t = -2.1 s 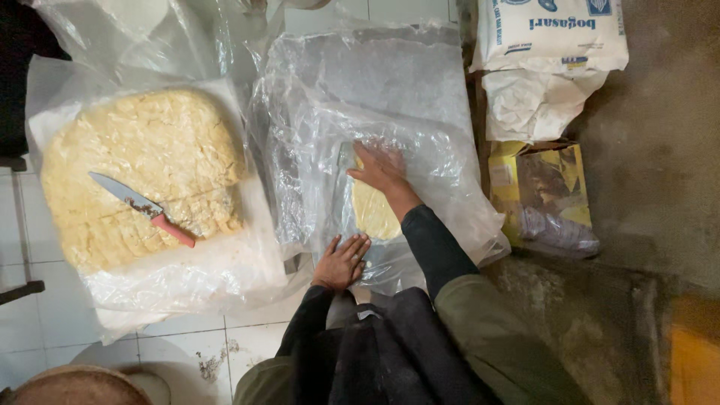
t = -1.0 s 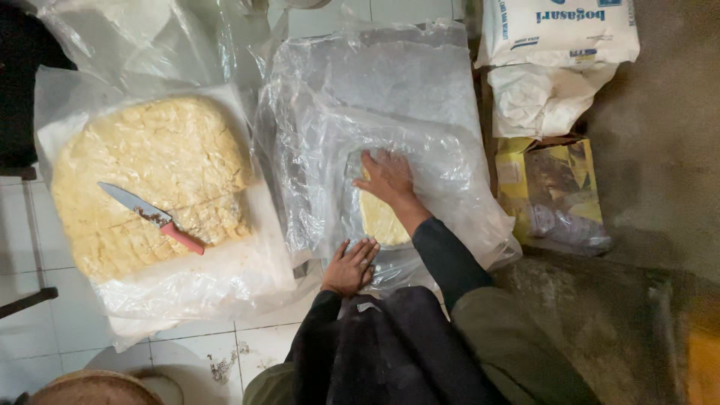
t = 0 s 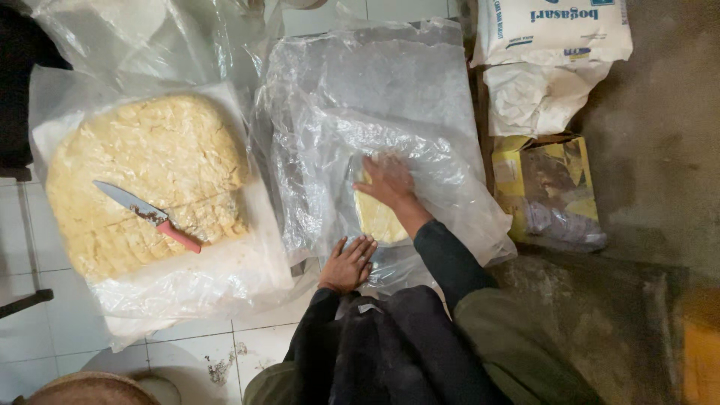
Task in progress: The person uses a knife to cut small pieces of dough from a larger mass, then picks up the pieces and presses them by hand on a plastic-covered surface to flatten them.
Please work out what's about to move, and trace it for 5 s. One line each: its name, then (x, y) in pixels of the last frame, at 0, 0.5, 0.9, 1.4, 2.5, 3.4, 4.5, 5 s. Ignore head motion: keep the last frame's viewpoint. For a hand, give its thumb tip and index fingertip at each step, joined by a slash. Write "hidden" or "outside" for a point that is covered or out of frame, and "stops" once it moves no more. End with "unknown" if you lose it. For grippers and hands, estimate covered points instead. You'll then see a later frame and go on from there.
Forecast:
clear glass bottle: (388, 172) (381, 182) (388, 153) (429, 205) (424, 192) (423, 193) (415, 193) (418, 190)
small flattened oval of dough: (381, 201) (381, 201) (381, 201) (381, 201) (388, 190) (376, 188) stops
left hand: (369, 265)/(374, 242) (370, 265)/(374, 244) (371, 265)/(375, 243) (364, 233)/(361, 217) (393, 216)/(382, 187) (398, 216)/(390, 192) (394, 187)/(372, 165) (389, 225)/(384, 200)
right hand: (355, 187)/(365, 155) (352, 198)/(357, 172) (356, 164)/(371, 136) (408, 181)/(442, 169) (401, 176)/(421, 167) (399, 175)/(415, 168) (410, 183)/(418, 167) (396, 181)/(412, 163)

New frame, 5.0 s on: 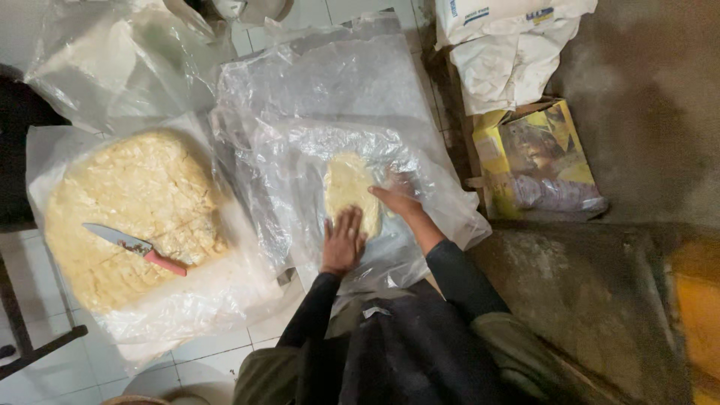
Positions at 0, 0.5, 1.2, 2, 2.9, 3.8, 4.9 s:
clear glass bottle: (393, 196) (372, 219) (364, 175) (342, 188) (362, 218) (363, 208) (349, 209)
clear plastic rolling sheet: (377, 202) (383, 201) (381, 197) (380, 187) (378, 206) stops
left hand: (364, 234)/(356, 210) (375, 268)/(380, 248) (376, 265)/(384, 243) (376, 267)/(383, 244) (346, 263)/(348, 256) (344, 271)/(351, 263) (344, 273)/(351, 264)
right hand: (369, 190)/(385, 170) (352, 234)/(345, 209) (338, 197)/(340, 165) (320, 206)/(316, 177) (343, 237)/(337, 209) (338, 229)/(335, 199) (330, 232)/(324, 206)

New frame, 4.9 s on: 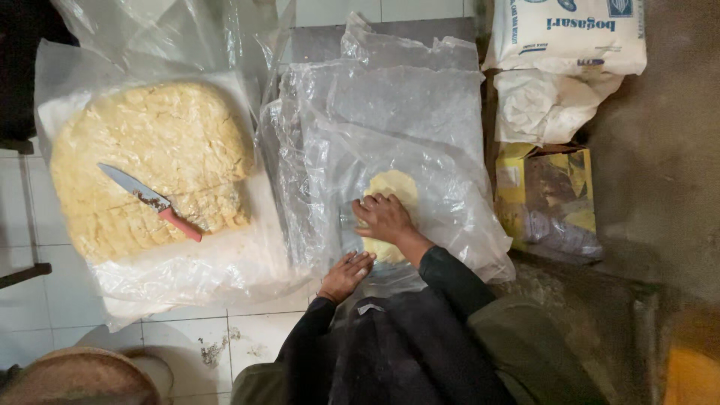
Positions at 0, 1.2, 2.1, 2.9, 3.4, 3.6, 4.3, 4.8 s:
clear glass bottle: (381, 214) (394, 174) (397, 202) (386, 247) (394, 183) (384, 249) (403, 224) (395, 251)
right hand: (358, 233)/(357, 206) (368, 188)/(373, 160) (366, 216)/(372, 190) (363, 262)/(363, 234) (364, 204)/(371, 174) (355, 265)/(360, 235) (378, 239)/(385, 212) (367, 261)/(375, 230)

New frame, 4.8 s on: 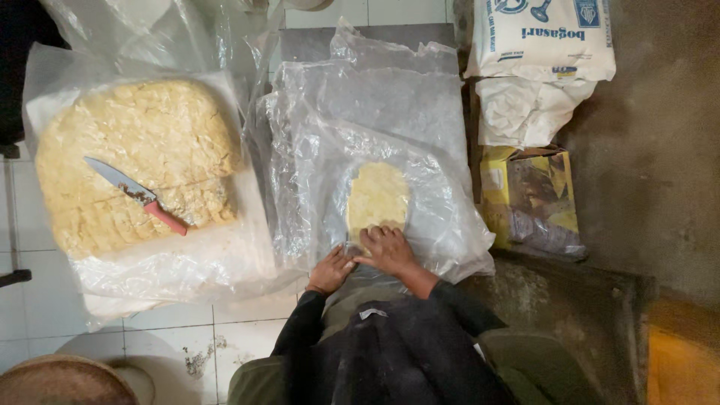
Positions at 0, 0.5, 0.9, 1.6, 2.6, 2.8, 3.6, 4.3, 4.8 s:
clear glass bottle: (385, 244) (377, 207) (379, 180) (402, 164) (385, 244) (398, 219) (371, 181) (376, 230) (381, 246)
right hand: (357, 254)/(365, 224) (351, 223)/(357, 193) (347, 196)/(355, 171) (369, 180)/(378, 152) (356, 251)/(373, 225) (374, 224)/(390, 201) (347, 198)/(348, 172) (353, 249)/(351, 220) (359, 265)/(360, 236)

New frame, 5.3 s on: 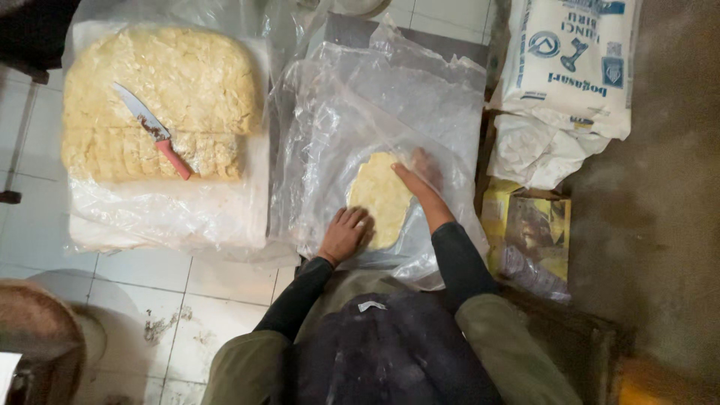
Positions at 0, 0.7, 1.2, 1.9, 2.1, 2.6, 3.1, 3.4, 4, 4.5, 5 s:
clear glass bottle: (421, 187) (425, 204) (414, 198) (391, 201) (398, 166) (410, 197) (423, 117) (417, 108) (432, 118) stops
clear plastic rolling sheet: (391, 197) (393, 191) (393, 193) (391, 195) (390, 192) (386, 195) (383, 197) (385, 196) (389, 204) (393, 236) (395, 230)
left hand: (369, 234)/(369, 218) (374, 184)/(353, 162) (372, 180)/(356, 158) (370, 256)/(378, 235) (381, 262)/(392, 238) (379, 261)/(395, 242) (374, 268)/(391, 250) (371, 271)/(391, 247) (368, 268)/(388, 244) (340, 231)/(353, 187) (316, 271)/(326, 266)
right hand: (394, 169)/(419, 150) (413, 178)/(444, 177) (397, 173)/(427, 168) (363, 214)/(369, 183) (366, 179)/(375, 148) (395, 160)/(402, 152) (396, 128)/(407, 96) (389, 117)/(404, 86) (380, 170)/(381, 159) (390, 297)/(378, 288) (395, 231)/(401, 210)

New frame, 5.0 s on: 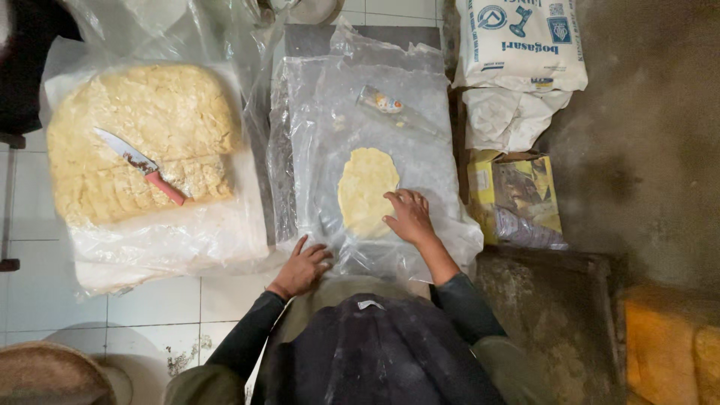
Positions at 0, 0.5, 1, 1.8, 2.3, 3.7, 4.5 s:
small flattened oval of dough: (368, 192) (368, 192) (374, 186) (383, 186) (378, 185) (404, 187) (374, 196)
clear plastic rolling sheet: (388, 219) (386, 207) (390, 201) stops
left hand: (320, 272)/(329, 265) (326, 269)/(314, 273) (344, 248)/(334, 216) (341, 249)/(336, 218) (340, 249)/(336, 218) (339, 234)/(333, 214) (342, 195)/(350, 193)
right hand: (387, 220)/(389, 198) (394, 259)/(397, 256) (342, 215)/(342, 200) (386, 190)/(394, 184) (358, 195)/(350, 185) (410, 183)/(417, 169) (406, 194)/(407, 189)

